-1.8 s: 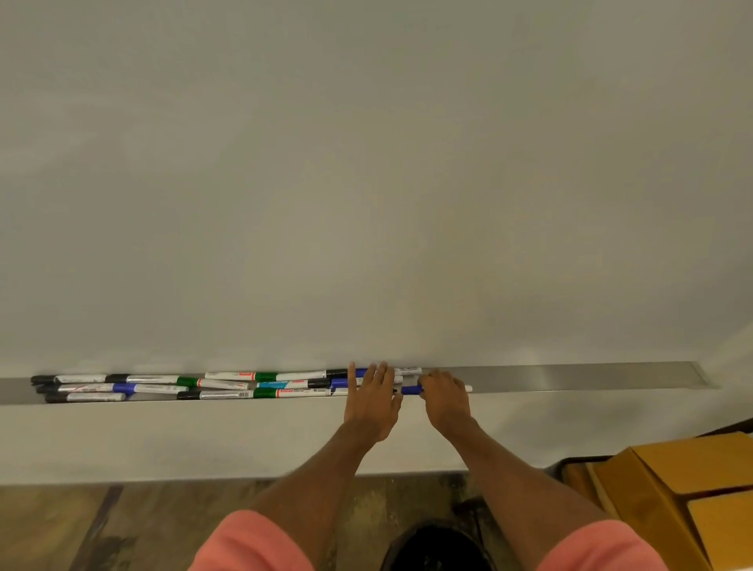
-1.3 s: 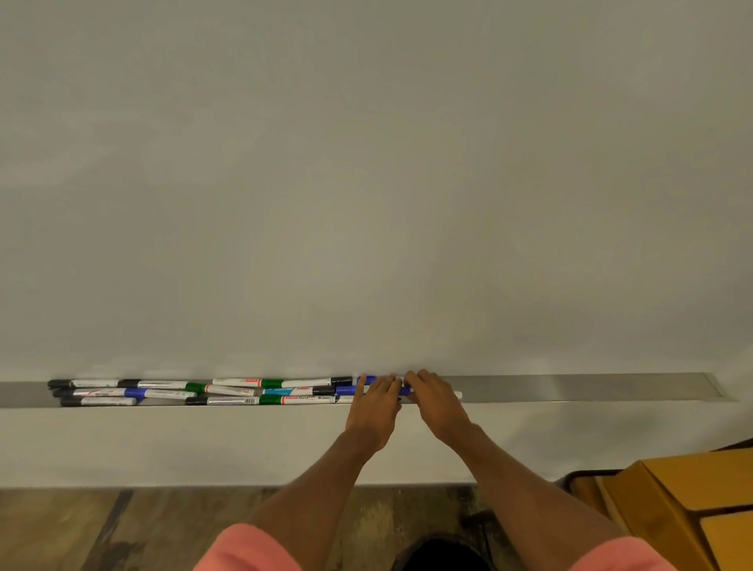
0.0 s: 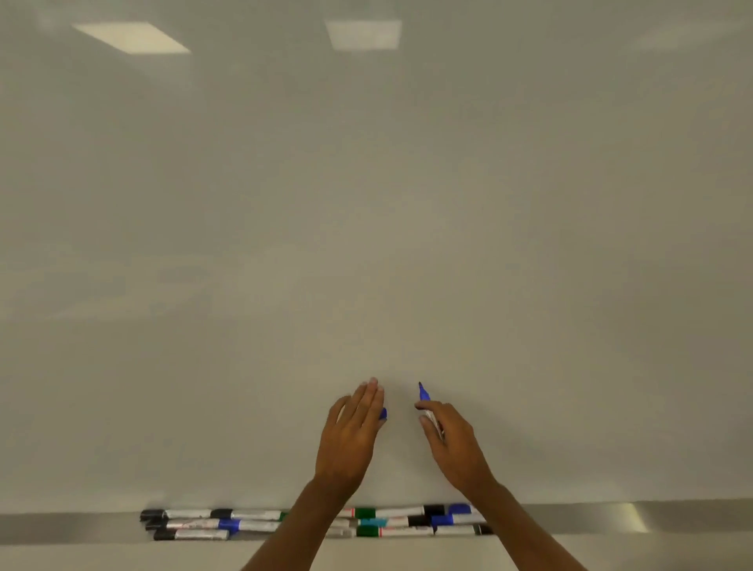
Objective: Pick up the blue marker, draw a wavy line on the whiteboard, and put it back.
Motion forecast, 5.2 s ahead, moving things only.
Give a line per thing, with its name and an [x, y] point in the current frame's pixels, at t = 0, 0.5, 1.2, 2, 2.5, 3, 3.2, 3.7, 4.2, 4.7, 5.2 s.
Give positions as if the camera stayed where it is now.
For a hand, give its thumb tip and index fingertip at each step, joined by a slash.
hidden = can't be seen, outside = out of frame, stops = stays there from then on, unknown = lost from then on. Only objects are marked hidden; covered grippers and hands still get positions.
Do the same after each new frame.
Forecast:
blue marker with black label: [432, 414] [409, 277] [415, 235] [399, 338] [398, 475] [394, 485] [393, 487] [394, 484] [311, 516] [174, 532] [92, 526]
blue marker cap: [382, 414] [322, 223] [320, 209] [327, 308] [338, 458] [358, 484] [370, 486] [376, 485] [287, 518] [151, 533] [68, 526]
left hand: [378, 430]/[379, 396] [308, 227]/[309, 194] [314, 209]/[309, 175] [323, 309]/[325, 286] [336, 463]/[338, 450] [358, 482]/[362, 470] [367, 483]/[369, 470] [370, 495]/[370, 475] [274, 522]/[282, 511] [126, 557]/[135, 517] [49, 556]/[59, 505]
right hand: [421, 417]/[415, 405] [389, 249]/[390, 249] [402, 218]/[410, 217] [406, 337]/[393, 313] [388, 472]/[386, 458] [383, 484]/[378, 471] [381, 484]/[375, 467] [382, 483]/[375, 472] [319, 512]/[313, 503] [171, 535]/[177, 524] [106, 528]/[99, 525]

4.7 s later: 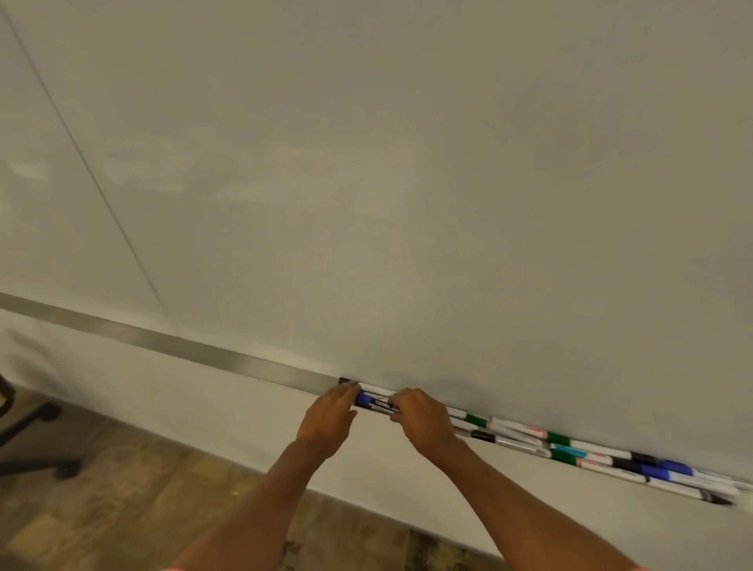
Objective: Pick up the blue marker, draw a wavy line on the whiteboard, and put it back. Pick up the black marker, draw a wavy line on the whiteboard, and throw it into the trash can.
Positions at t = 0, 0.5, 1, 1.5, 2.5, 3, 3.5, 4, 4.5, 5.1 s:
blue marker with black label: [382, 405] [304, 378] [291, 384] stops
black marker: [688, 492] [688, 492] [688, 492] [688, 492] [688, 492] [688, 492] [688, 492] [682, 485] [722, 382] outside
blue marker cap: [364, 400] [288, 374] [281, 377] [274, 379] [274, 379] [274, 379] [274, 379] [274, 379] [274, 379] hidden
left hand: [350, 415]/[352, 385] [280, 393]/[281, 356] [275, 394]/[278, 362] [320, 387]/[316, 365] [641, 472]/[576, 415] [660, 490]/[627, 444] [662, 491]/[636, 447] [664, 489]/[644, 444] [676, 397]/[653, 370] [717, 78]/outside
right hand: [388, 409]/[388, 400] [319, 384]/[312, 380] [304, 385]/[305, 389] [345, 388]/[353, 393] [622, 460]/[609, 447] [684, 496]/[676, 469] [685, 489]/[674, 472] [703, 489]/[680, 461] [724, 394]/[726, 385] outside

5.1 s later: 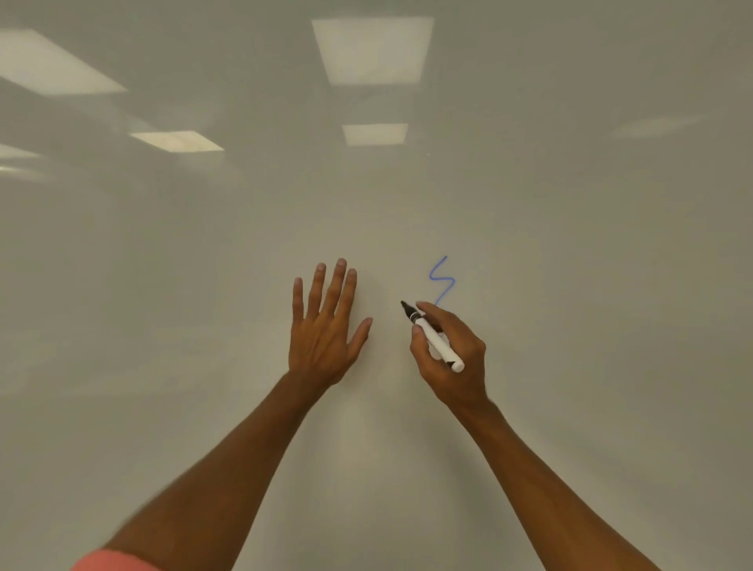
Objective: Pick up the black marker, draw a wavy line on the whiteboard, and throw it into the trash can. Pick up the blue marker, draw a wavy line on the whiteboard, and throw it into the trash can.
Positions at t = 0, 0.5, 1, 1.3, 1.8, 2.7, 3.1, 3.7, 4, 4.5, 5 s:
black marker: [433, 337] [424, 306] [423, 361] [429, 387] [507, 569] outside outside outside outside hidden hidden
left hand: [367, 318]/[348, 271] [365, 314]/[342, 270] [367, 315]/[343, 271] [365, 315]/[344, 272] [472, 537]/[464, 505] outside outside outside outside outside outside
right hand: [418, 326]/[421, 310] [416, 296]/[422, 287] [422, 349]/[422, 339] [424, 376]/[427, 366] outside outside outside outside outside outside outside

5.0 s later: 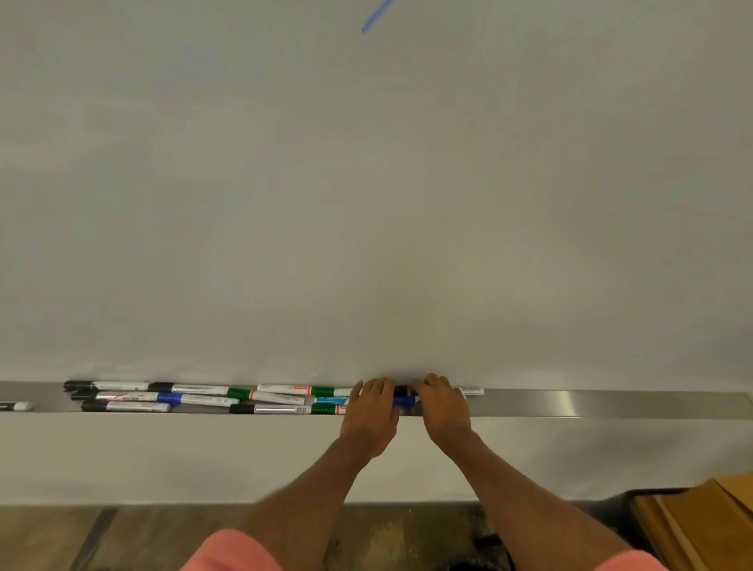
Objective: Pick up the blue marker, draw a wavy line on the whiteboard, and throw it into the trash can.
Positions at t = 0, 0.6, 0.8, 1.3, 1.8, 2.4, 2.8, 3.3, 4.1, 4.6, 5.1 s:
blue marker with white barrel: [451, 391] [432, 392] [424, 376] [393, 344] [345, 325] [306, 194] outside outside [311, 125] [343, 231] [356, 360]
blue marker cap: [415, 390] [404, 390] [399, 373] [360, 340] [313, 321] [214, 159] outside outside outside [273, 242] [294, 347]
left hand: [399, 401]/[397, 382] [395, 399]/[401, 383] [389, 406]/[395, 380] [344, 413]/[355, 365] [284, 382]/[306, 335] [175, 168]/[183, 104] outside outside outside [273, 260]/[271, 212] [288, 354]/[302, 344]
right hand: [419, 400]/[413, 387] [419, 426]/[410, 403] [404, 388]/[397, 377] [344, 343]/[351, 337] [281, 335]/[297, 297] [278, 195]/[280, 186] outside outside [282, 67]/[292, 62] [326, 234]/[315, 217] [340, 365]/[333, 347]

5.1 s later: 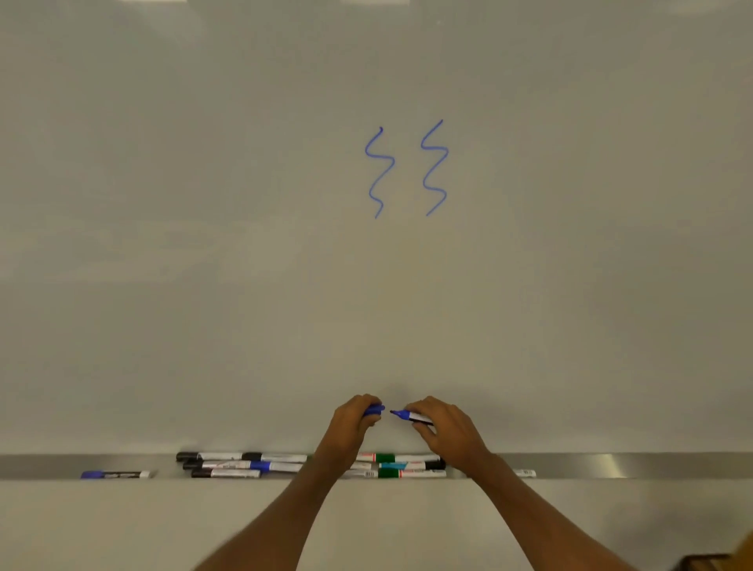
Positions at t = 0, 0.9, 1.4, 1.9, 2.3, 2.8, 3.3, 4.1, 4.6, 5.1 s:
blue marker with white barrel: [421, 419] [439, 436] [441, 445] [350, 451] [233, 454] [138, 454] [128, 466] stops
blue marker cap: [374, 410] [414, 436] [417, 444] [325, 449] [210, 454] [116, 455] [110, 459] [100, 464] stops
left hand: [373, 414]/[381, 406] [415, 438]/[413, 430] [417, 456]/[416, 433] [326, 454]/[325, 441] [199, 457]/[206, 449] [103, 465]/[115, 438] [83, 462]/[113, 448] [198, 460]/[209, 442] [343, 470]/[331, 444] [432, 462]/[409, 440]
right hand: [413, 420]/[405, 407] [427, 435]/[419, 427] [426, 445]/[420, 445] [353, 454]/[345, 448] [240, 455]/[241, 450] [153, 458]/[150, 456] [147, 462]/[142, 464] [227, 460]/[235, 468] [361, 468]/[361, 475] [471, 505]/[463, 478]

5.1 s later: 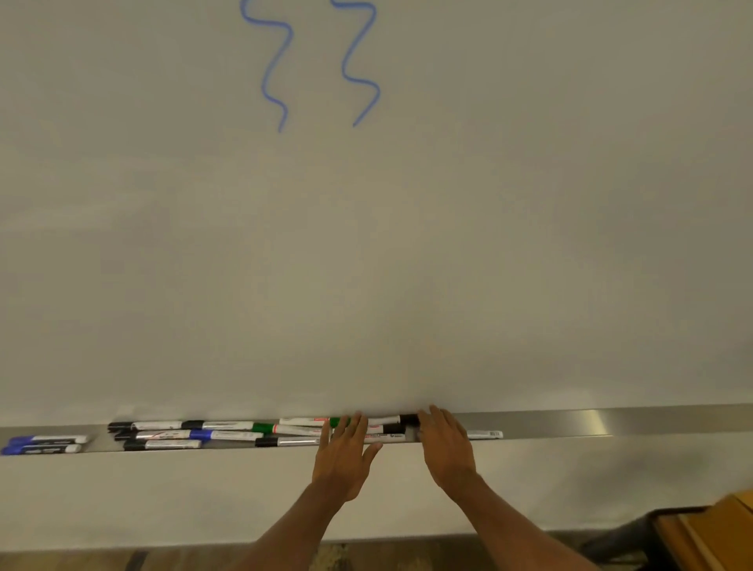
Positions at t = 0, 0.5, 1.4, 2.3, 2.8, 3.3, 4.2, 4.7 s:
blue marker with white barrel: [469, 436] [461, 435] [396, 410] [286, 278] [254, 104] [249, 114] [309, 275] [332, 391]
blue marker cap: [435, 436] [433, 436] hidden [227, 240] [145, 46] [146, 50] [231, 223] [268, 393]
left hand: [379, 438]/[363, 406] [392, 438]/[378, 409] [350, 414]/[349, 405] [211, 235]/[206, 207] [118, 53]/outside [130, 52]/outside [209, 228]/[213, 202] [264, 395]/[272, 380]
right hand: [430, 471]/[424, 442] [451, 442]/[438, 425] [359, 406]/[354, 408] [280, 262]/[270, 244] [186, 41]/[204, 27] [211, 60]/[219, 61] [293, 280]/[277, 254] [313, 399]/[309, 379]

